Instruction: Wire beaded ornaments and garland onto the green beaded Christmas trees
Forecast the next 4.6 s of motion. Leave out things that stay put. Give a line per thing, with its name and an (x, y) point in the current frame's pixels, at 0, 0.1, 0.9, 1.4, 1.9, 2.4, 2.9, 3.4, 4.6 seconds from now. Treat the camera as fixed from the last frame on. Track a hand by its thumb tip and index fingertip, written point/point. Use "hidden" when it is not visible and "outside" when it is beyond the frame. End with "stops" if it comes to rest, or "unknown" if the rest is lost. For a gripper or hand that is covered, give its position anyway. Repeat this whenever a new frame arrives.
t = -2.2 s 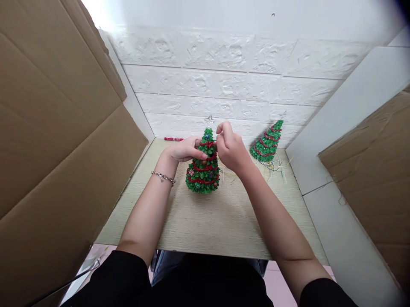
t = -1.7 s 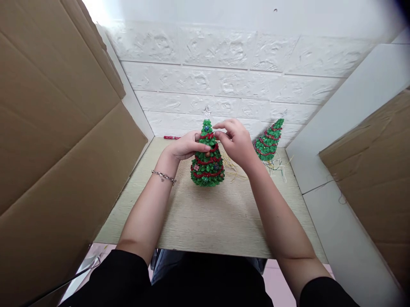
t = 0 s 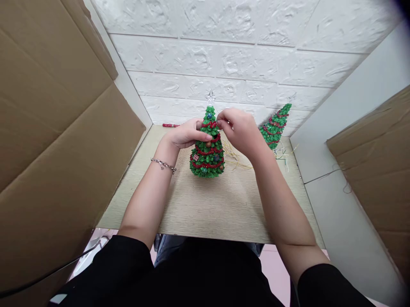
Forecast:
thin green wire: (219, 122) (219, 122) (229, 117) (219, 121) (220, 119) (221, 115) (222, 111) (221, 120) (221, 116)
left hand: (214, 142)/(214, 135) (214, 141)/(214, 135) (209, 140)/(219, 127) (208, 144)/(211, 135) (210, 147)/(220, 133) (209, 146)/(209, 137) (204, 145)/(216, 129) (208, 147)/(218, 134) (207, 147)/(219, 132)
right hand: (221, 121)/(218, 127) (221, 121)/(218, 126) (232, 119)/(235, 126) (218, 120)/(216, 118) (222, 119)/(221, 125) (214, 123)/(212, 127) (230, 112)/(228, 118) (225, 118)/(223, 127) (220, 111)/(219, 115)

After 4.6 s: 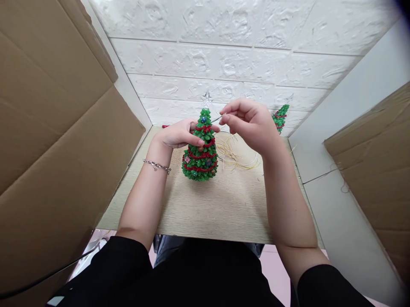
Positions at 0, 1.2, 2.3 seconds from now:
green beaded Christmas tree with red garland: (201, 151) (200, 151) (196, 136)
thin green wire: (219, 118) hidden (215, 146)
left hand: (206, 148)/(218, 133) (206, 149)/(216, 136) (207, 126)/(202, 123)
right hand: (218, 113)/(217, 117) (209, 108)/(223, 135) (223, 127)/(224, 119)

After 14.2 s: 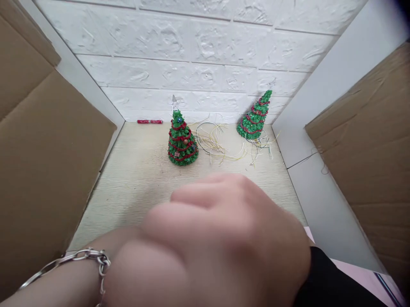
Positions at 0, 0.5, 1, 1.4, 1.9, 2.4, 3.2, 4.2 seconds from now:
thin green wire: (198, 136) (198, 136) (208, 124) (206, 125) (205, 128) (220, 97) (213, 89) (218, 110)

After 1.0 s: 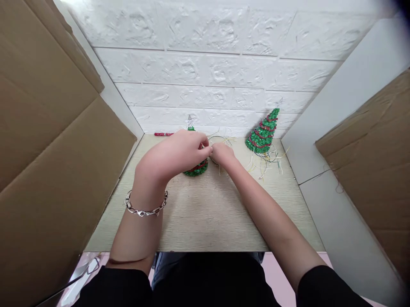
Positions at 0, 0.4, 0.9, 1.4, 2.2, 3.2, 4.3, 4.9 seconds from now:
thin green wire: (218, 137) (216, 138) (215, 141) (229, 114) (224, 108) (227, 125) (228, 180) (229, 184)
left hand: (208, 150)/(203, 161) (209, 149)/(204, 157) (207, 146)/(201, 156) (208, 147)/(201, 157) (217, 131)/(211, 142) (178, 150)/(170, 159) (193, 157)/(198, 157) (205, 160)/(204, 161)
right hand: (210, 153)/(211, 152) (211, 153)/(210, 154) (222, 149)/(219, 149) unknown

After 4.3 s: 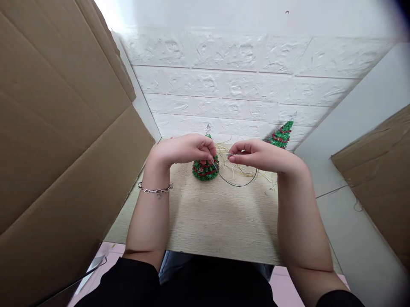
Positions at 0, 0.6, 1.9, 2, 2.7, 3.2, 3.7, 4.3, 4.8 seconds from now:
green beaded Christmas tree with red garland: (206, 161) (206, 161) (206, 161) (206, 161) (207, 162) (212, 158) (213, 160) (217, 161) (218, 161)
thin green wire: (239, 186) (240, 190) (237, 190) (232, 184) (270, 193) (245, 174) (227, 180) stops
left hand: (211, 160)/(214, 160) (221, 164)/(219, 165) (219, 156)/(215, 161) (209, 152)/(206, 155) (207, 162)/(210, 152) (225, 157)/(210, 146) (211, 166)/(211, 150) (220, 163)/(211, 157) (215, 152)/(209, 154)
right hand: (224, 159)/(231, 164) (228, 160)/(229, 169) (229, 159)/(229, 163) (230, 157)/(232, 161) (254, 172)/(263, 177) (230, 146)/(226, 149) (228, 144)/(223, 147) (230, 143)/(228, 147) (230, 148)/(226, 152)

